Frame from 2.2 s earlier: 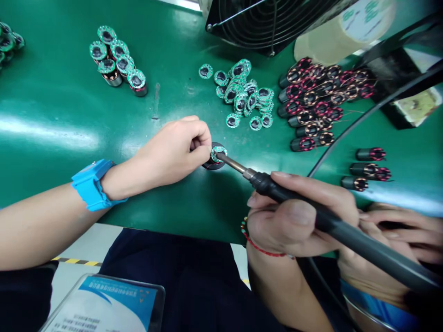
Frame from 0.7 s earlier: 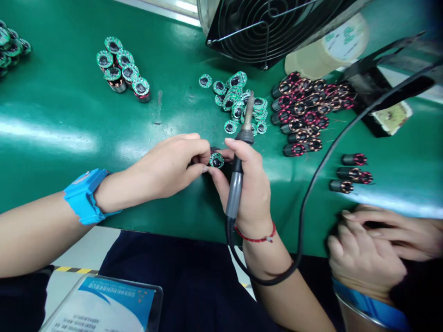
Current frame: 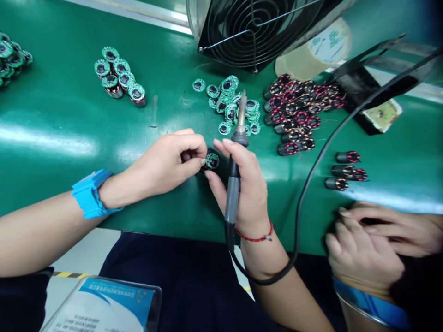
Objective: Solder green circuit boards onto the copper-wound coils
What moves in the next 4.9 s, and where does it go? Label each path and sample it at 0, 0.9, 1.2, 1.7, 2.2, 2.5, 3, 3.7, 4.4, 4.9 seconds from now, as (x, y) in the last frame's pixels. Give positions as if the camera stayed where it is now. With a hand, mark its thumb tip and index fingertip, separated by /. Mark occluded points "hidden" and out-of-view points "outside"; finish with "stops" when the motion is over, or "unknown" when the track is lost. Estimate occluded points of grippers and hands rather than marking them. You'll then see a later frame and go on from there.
soldering iron: (235, 170) (238, 185) (285, 194) (292, 208) (288, 199) (246, 170) (240, 167) (297, 207) (290, 204) (277, 182)
right hand: (207, 173)/(218, 140) (220, 176)/(216, 154) (261, 184)/(277, 154) (283, 205)/(268, 173) (252, 189)/(280, 167) (217, 168)/(226, 141) (214, 163)/(216, 139) (294, 204)/(277, 171) (291, 201)/(275, 170) (259, 178)/(282, 150)

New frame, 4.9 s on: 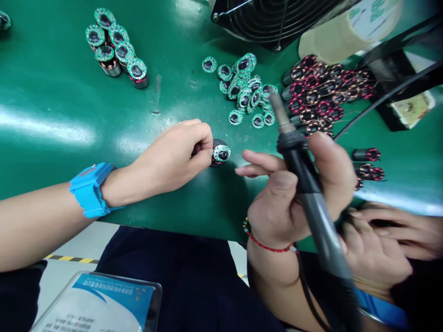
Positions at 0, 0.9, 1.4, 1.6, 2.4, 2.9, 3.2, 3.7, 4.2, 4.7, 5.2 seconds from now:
soldering iron: (307, 180) (279, 170) (298, 182) (279, 183) (288, 175) (285, 178) (278, 181) (284, 178) (283, 179) (258, 184) (279, 178)
round green circuit board: (221, 153) (241, 159) (246, 167) (235, 169) (239, 165) (238, 166) (234, 168) (234, 166) (234, 168) (222, 171) (229, 169)
copper-wound coil: (215, 157) (212, 148) (231, 156) (230, 163) (232, 160) (231, 160) (228, 163) (228, 161) (227, 162) (224, 163) (222, 164)
left hand: (202, 150)/(203, 158) (217, 156)/(218, 154) (240, 151)/(248, 144) (239, 159)/(254, 155) (233, 168)/(255, 153) (229, 170)/(253, 153) (224, 170)/(251, 154) (223, 169)/(256, 156) (222, 171)/(255, 157) (219, 170)/(252, 174) (210, 172)/(251, 166)
right hand: (280, 175)/(320, 141) (232, 167)/(267, 137) (236, 177)/(279, 156) (227, 179)/(260, 158) (228, 173)/(272, 152) (226, 175)/(265, 157) (226, 174)/(251, 155) (223, 175)/(263, 158) (224, 175)/(263, 156) (215, 175)/(220, 166) (221, 176)/(261, 150)

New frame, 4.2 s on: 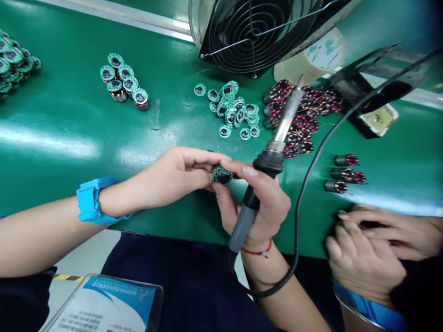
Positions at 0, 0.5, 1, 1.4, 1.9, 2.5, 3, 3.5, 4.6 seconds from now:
soldering iron: (258, 183) (241, 188) (255, 182) (258, 180) (248, 183) (253, 183) (256, 178) (258, 180) (262, 193)
round green circuit board: (222, 175) (212, 179) (218, 176) (220, 175) (217, 177) (217, 177) (219, 175) (220, 174) hidden
bunch of coils topped with green boards: (123, 80) (123, 80) (123, 80) (123, 80) (123, 80) (123, 80) (123, 80) (123, 80) (131, 95)
left hand: (213, 179)/(240, 166) (211, 177)/(237, 180) (204, 180)/(237, 174) (209, 180)/(236, 182) (203, 180)/(232, 175) (204, 184)/(229, 172) (206, 183)/(235, 174) (209, 181)/(234, 178) (156, 111)/(130, 37)
right hand: (215, 182)/(237, 166) (208, 182)/(209, 174) (213, 183)/(236, 161) (214, 182)/(249, 162) (212, 183)/(219, 169) (214, 185)/(236, 164) (213, 184)/(247, 162) (214, 186)/(252, 163) (226, 183)/(252, 158)

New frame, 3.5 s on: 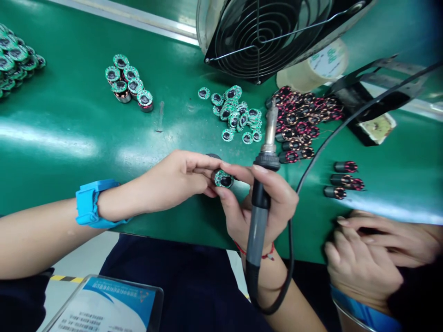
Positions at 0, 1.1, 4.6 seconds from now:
soldering iron: (262, 186) (266, 199) hidden
bunch of coils topped with green boards: (128, 82) (139, 101) outside
left hand: (213, 185)/(237, 183) (160, 113)/(137, 39) unknown
right hand: (216, 190)/(258, 169) (229, 187)/(257, 164) unknown

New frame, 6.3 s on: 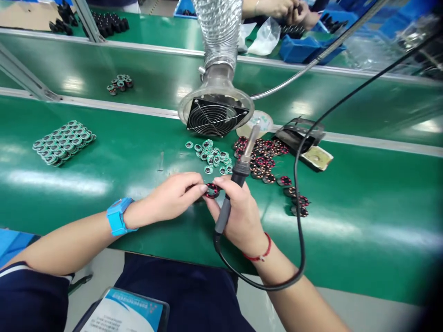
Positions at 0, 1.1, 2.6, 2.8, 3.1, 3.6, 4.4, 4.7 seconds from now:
soldering iron: (235, 184) (229, 192) (222, 188) (235, 186) (239, 188) (245, 185) (220, 190) (222, 189)
copper-wound coil: (212, 191) (204, 193) (201, 192) (201, 192) (201, 192) (200, 190) (196, 192) (197, 192)
round green circuit board: (189, 145) (189, 145) (189, 145) (189, 147) (195, 159) (221, 187) (200, 191) (202, 190)
left hand: (208, 186)/(196, 198) (196, 168)/(190, 178) (183, 151)/(184, 144) (187, 150)/(189, 143) (194, 160)/(194, 158) (208, 194)/(212, 183) (189, 189)/(193, 187) (194, 187)/(195, 191)
right hand: (208, 195)/(211, 178) (202, 202)/(209, 186) (210, 198)/(207, 177) (220, 191)/(220, 174) (220, 190)/(225, 173) (216, 192)/(231, 173) (199, 199)/(209, 177) (202, 198)/(210, 178)

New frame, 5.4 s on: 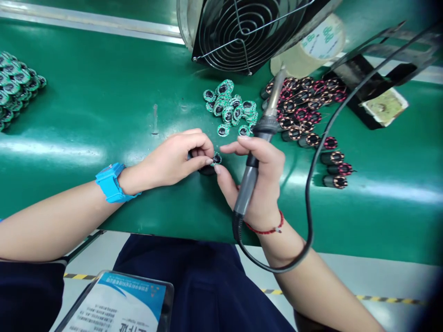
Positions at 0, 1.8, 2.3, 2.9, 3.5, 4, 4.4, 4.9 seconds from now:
soldering iron: (256, 154) hidden hidden (281, 207) (233, 165) (236, 167) (241, 160) (236, 154)
round green circuit board: (216, 160) (215, 158) (215, 158) (214, 159) (214, 160) (214, 160) (213, 154) (217, 148)
left hand: (207, 159)/(209, 162) (201, 155)/(202, 160) (202, 154)/(203, 159) (202, 155)/(203, 159) (202, 156)/(202, 161) (199, 159)/(200, 163) (202, 154)/(203, 158) (204, 146)/(216, 143)

